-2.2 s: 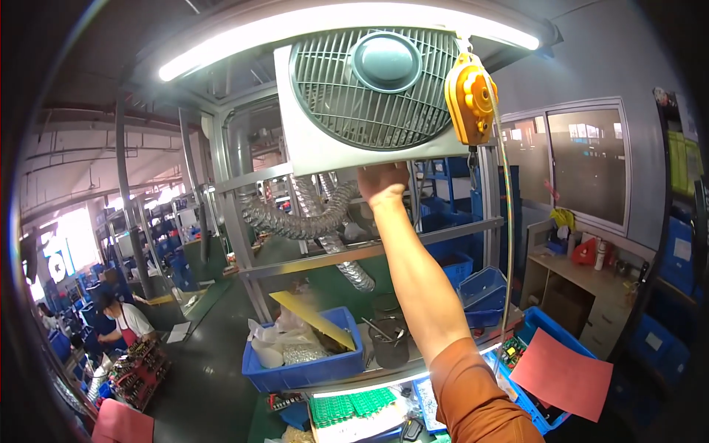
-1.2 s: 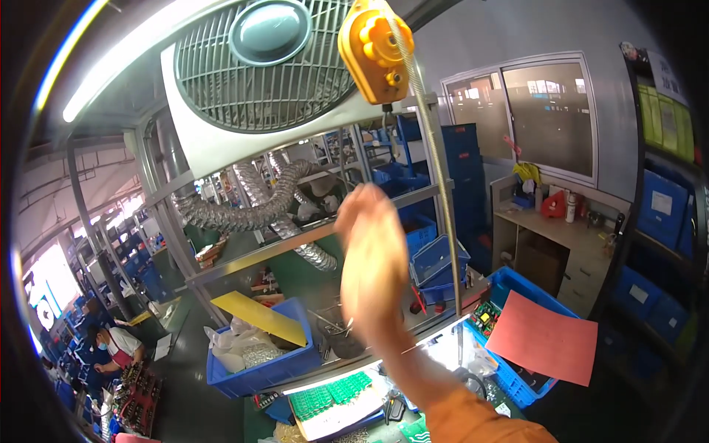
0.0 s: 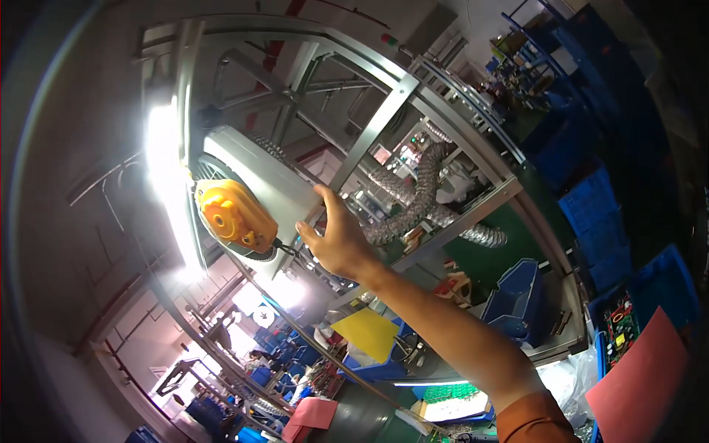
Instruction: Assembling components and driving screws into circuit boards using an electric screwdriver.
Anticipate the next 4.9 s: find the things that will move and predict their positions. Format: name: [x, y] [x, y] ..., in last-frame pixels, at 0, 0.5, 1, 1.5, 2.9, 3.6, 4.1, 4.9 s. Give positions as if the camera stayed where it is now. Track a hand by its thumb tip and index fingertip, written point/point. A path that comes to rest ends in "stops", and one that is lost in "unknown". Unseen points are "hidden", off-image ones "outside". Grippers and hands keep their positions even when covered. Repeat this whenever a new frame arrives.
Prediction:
right hand: [300, 221]/[319, 184] [334, 227]/[319, 200] [338, 218]/[330, 219] [274, 263]/[269, 257] [296, 249]/[288, 246] [291, 259]/[288, 256] [303, 269]/[300, 271] [323, 192]/[309, 189]

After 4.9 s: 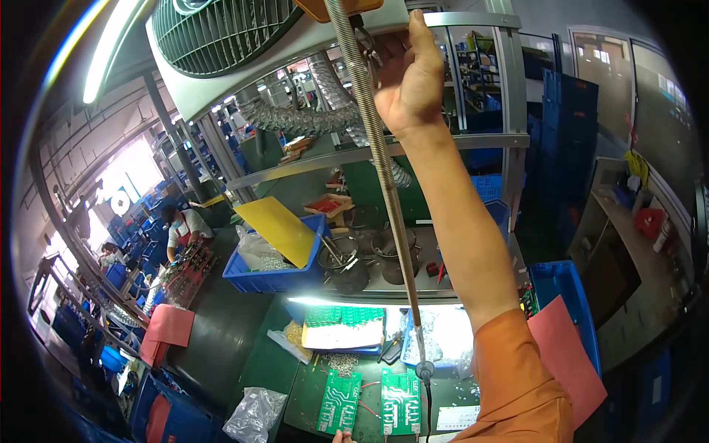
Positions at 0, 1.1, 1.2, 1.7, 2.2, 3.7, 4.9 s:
black electric screwdriver: [424, 372] [424, 372] [424, 372] [424, 372] [424, 372] outside outside
left hand: [337, 431]/[346, 436] [336, 432]/[347, 435] [334, 434]/[347, 437] [354, 441]/[360, 442] [350, 439]/[358, 436] outside outside
right hand: [424, 21]/[389, 8] [297, 59]/[291, 56] [294, 95]/[283, 94] unknown

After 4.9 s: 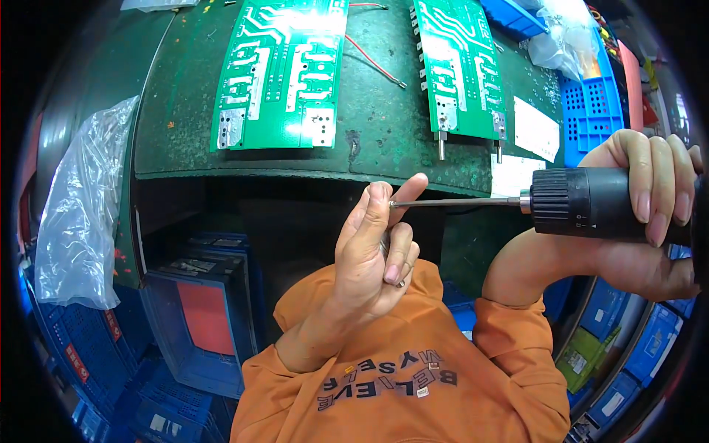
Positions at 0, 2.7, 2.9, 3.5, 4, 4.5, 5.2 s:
black electric screwdriver: [609, 203] hidden [548, 84] hidden hidden hidden hidden
small silver screw: [392, 205] hidden [355, 137] hidden hidden hidden hidden
left hand: [366, 187]/[388, 200] [331, 157]/[342, 154] [335, 154]/[346, 150] [336, 152]/[351, 155] [340, 151]/[355, 165] [342, 149]/[358, 171] [344, 150]/[360, 169]

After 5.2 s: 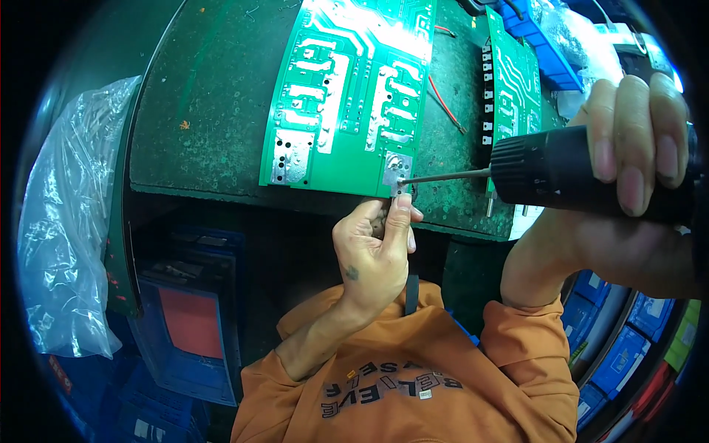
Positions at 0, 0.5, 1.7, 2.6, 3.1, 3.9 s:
black electric screwdriver: hidden [663, 217] [660, 243] [676, 274] [662, 331] [655, 312]
green circuit board with red wires: [352, 94] [358, 73] [399, 75] stops
metal terminal post: [400, 190] [402, 191] [441, 209] stops
small silver screw: hidden [399, 182] [434, 185] hidden hidden hidden
small silver screw: hidden hidden hidden hidden [399, 248] [430, 251]
left hand: [409, 198]/[417, 218] [408, 195]/[417, 211] [381, 221]/[380, 224] [221, 10]/[235, 8] [354, 229]/[389, 234] [385, 245]/[424, 250]

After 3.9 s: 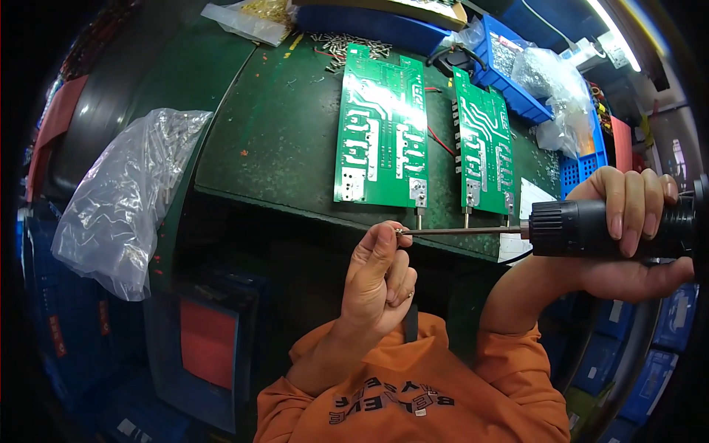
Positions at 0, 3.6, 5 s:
black electric screwdriver: [607, 228] [480, 137] [448, 132]
small silver screw: [401, 231] [356, 192] [360, 194]
left hand: [370, 228]/[396, 229] [359, 202]/[368, 213] [366, 203]/[374, 211]
right hand: [682, 287]/[670, 194] [623, 128]/[532, 56] [569, 147]/[473, 68]

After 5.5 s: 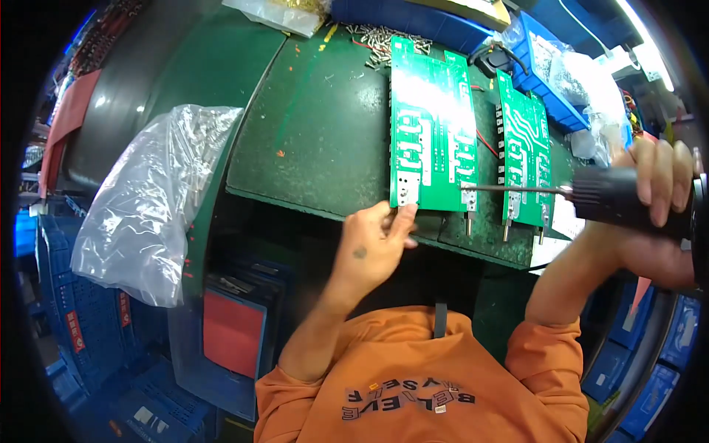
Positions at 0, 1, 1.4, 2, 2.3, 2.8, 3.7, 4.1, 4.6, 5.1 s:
black electric screwdriver: [631, 197] [635, 258] [633, 259] [635, 256] [640, 265] hidden hidden hidden hidden hidden
small silver screw: hidden hidden hidden hidden hidden [403, 245] [511, 284] [525, 278] hidden hidden
left hand: [403, 203]/[402, 212] [358, 59]/[358, 57] [335, 47]/[342, 43] [381, 52]/[368, 49] [358, 54]/[352, 57] [398, 247]/[394, 239] [506, 278]/[509, 282] [521, 271]/[524, 277] [549, 247]/[559, 240] [533, 239]/[545, 239]

